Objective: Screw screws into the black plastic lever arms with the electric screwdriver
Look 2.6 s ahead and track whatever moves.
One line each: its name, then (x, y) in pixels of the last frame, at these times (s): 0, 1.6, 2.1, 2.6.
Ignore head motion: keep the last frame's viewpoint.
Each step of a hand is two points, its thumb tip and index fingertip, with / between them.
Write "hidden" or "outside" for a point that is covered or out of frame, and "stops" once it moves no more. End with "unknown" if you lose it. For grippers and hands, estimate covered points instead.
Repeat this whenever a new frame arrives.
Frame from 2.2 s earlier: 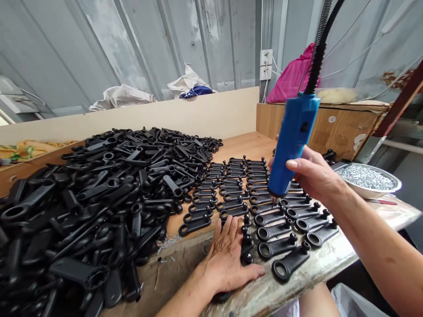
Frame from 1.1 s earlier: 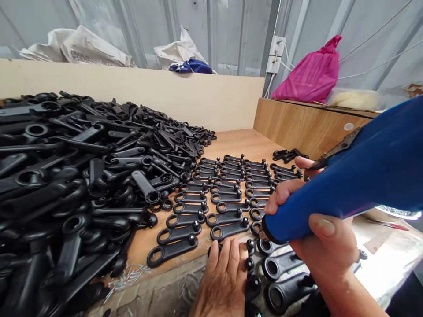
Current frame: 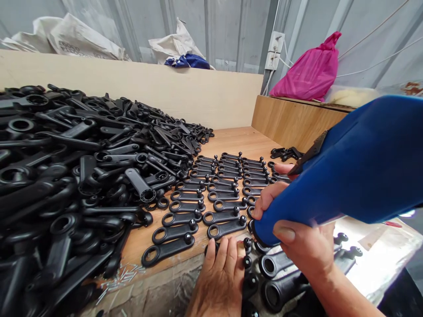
blue electric screwdriver: (340, 174) (354, 200) (352, 197) (341, 210)
left hand: (238, 267)/(244, 246) outside/(266, 243) outside/(265, 240) unknown
right hand: (264, 219)/(270, 171) (287, 265)/(276, 195) (261, 262)/(265, 225) (249, 280)/(259, 244)

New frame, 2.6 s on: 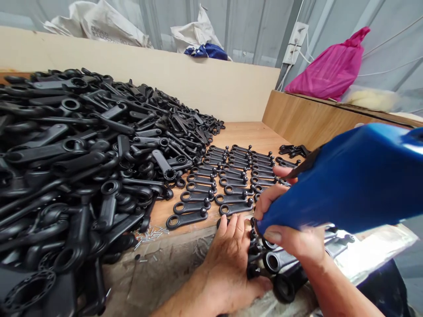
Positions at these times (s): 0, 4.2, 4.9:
bunch of black plastic lever arms: hidden (251, 261) outside

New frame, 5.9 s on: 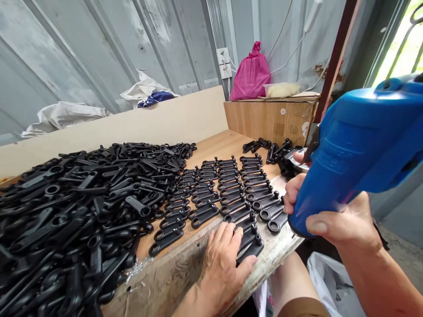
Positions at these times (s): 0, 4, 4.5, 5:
bunch of black plastic lever arms: (246, 236) (233, 234) (234, 235) (245, 259)
left hand: (253, 253)/(243, 232) (236, 223)/(236, 211) (233, 226)/(234, 214) (255, 275)/(240, 235)

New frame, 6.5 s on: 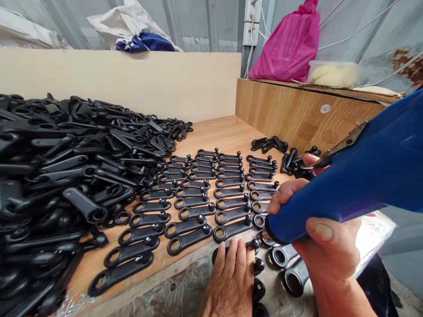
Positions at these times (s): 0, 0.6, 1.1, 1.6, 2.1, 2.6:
blue electric screwdriver: (350, 178) (339, 177) (338, 187) (332, 186) hidden hidden
left hand: (250, 271)/(251, 251) (255, 275)/(252, 251) (258, 276)/(252, 250) (257, 275)/(252, 250) (250, 278)/(251, 250) outside/(257, 249)
right hand: (306, 219)/(303, 171) (306, 228)/(306, 166) (307, 229)/(307, 163) (297, 230)/(299, 163) unknown

